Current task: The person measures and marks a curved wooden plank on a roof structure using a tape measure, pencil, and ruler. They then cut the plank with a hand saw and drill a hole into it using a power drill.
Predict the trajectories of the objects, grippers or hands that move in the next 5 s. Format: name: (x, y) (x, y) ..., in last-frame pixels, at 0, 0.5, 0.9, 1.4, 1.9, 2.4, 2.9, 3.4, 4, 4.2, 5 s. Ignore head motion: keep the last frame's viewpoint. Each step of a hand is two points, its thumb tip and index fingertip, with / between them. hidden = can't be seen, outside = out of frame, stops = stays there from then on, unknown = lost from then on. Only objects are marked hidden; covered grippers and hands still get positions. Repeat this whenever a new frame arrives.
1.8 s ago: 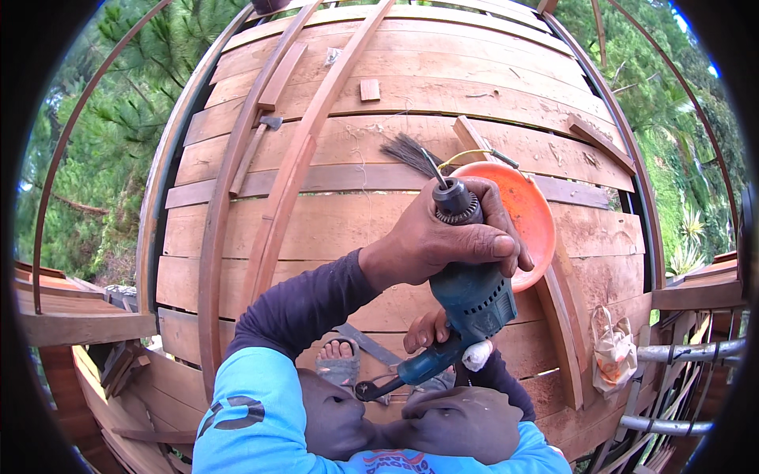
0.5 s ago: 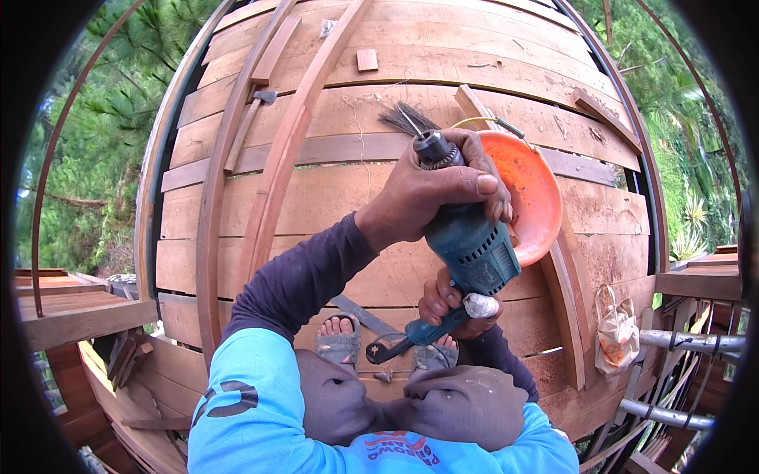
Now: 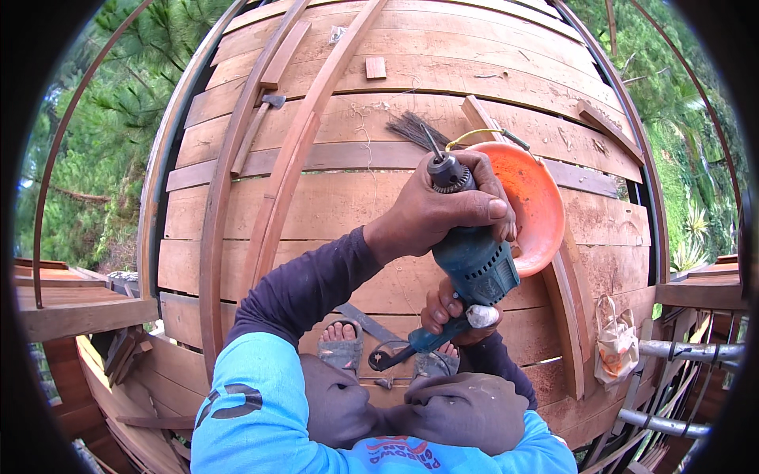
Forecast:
teal power drill: (472, 255) (471, 262) (463, 258) (469, 262) (468, 267) (467, 267) (469, 267) (472, 268) (472, 267) (469, 266) (266, 288)
left hand: (502, 208)/(491, 205) (506, 231)/(493, 225) (386, 151)/(485, 196) (490, 209)/(486, 172) (494, 210)/(486, 194) (490, 210)/(486, 192) (493, 205)/(489, 187) (500, 203)/(497, 188) (502, 199)/(501, 185) (502, 199)/(500, 186) (160, 257)/(217, 232)
right hand: (490, 315)/(459, 304) (490, 316)/(457, 312) (488, 315)/(454, 315) (490, 315)/(455, 313) (491, 317)/(457, 317) (491, 316)/(456, 318) (491, 315)/(456, 317) (493, 321)/(454, 314) (486, 326)/(451, 313) (488, 324)/(450, 312) (344, 386)/(343, 313)

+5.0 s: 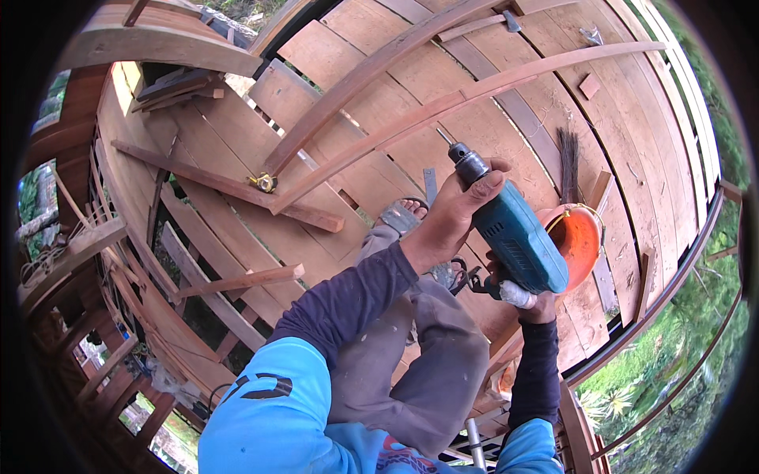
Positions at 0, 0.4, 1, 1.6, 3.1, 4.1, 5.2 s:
teal power drill: (512, 231) (353, 255) (213, 298) (266, 233) (298, 202) (300, 203) (304, 195)
left hand: (494, 176)/(501, 166) (295, 218)/(319, 218) (180, 290)/(190, 287) (243, 221)/(257, 218) (279, 198)/(293, 195) (285, 195)/(294, 195) (288, 194)/(295, 192)
right hand: (504, 291)/(504, 250) (376, 305)/(383, 243) (239, 310)/(225, 274) (265, 263)/(275, 213) (294, 220)/(298, 194) (295, 220)/(302, 197) (303, 210)/(306, 189)

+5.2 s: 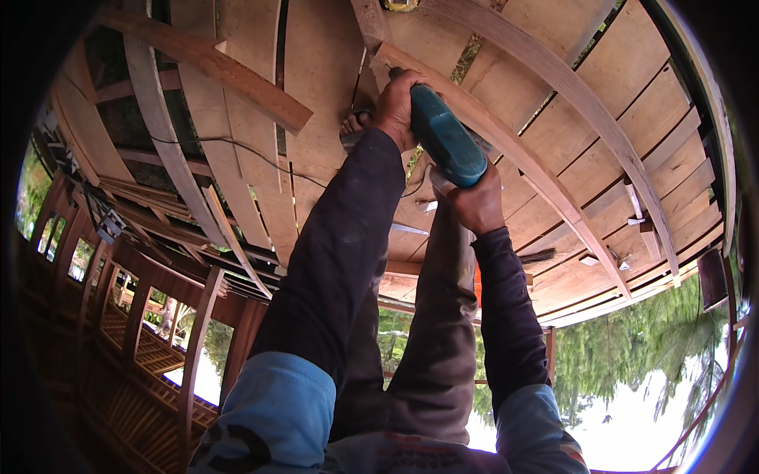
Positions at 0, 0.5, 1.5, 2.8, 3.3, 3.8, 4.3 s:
left hand: (419, 73)/(429, 87) (418, 73)/(428, 83) (423, 113)/(416, 111) (417, 124)/(416, 111) stops

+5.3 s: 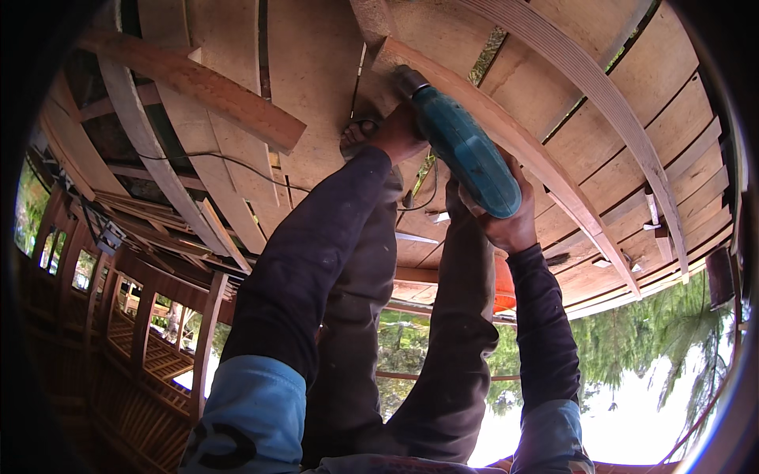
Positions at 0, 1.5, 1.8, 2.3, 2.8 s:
left hand: (437, 131)/(434, 116) (445, 129)/(441, 119) (443, 123)/(436, 116) (423, 77)/(438, 88) (436, 73)/(438, 81)
right hand: (468, 199)/(486, 146) (473, 193)/(493, 144) (470, 197)/(491, 134) stops

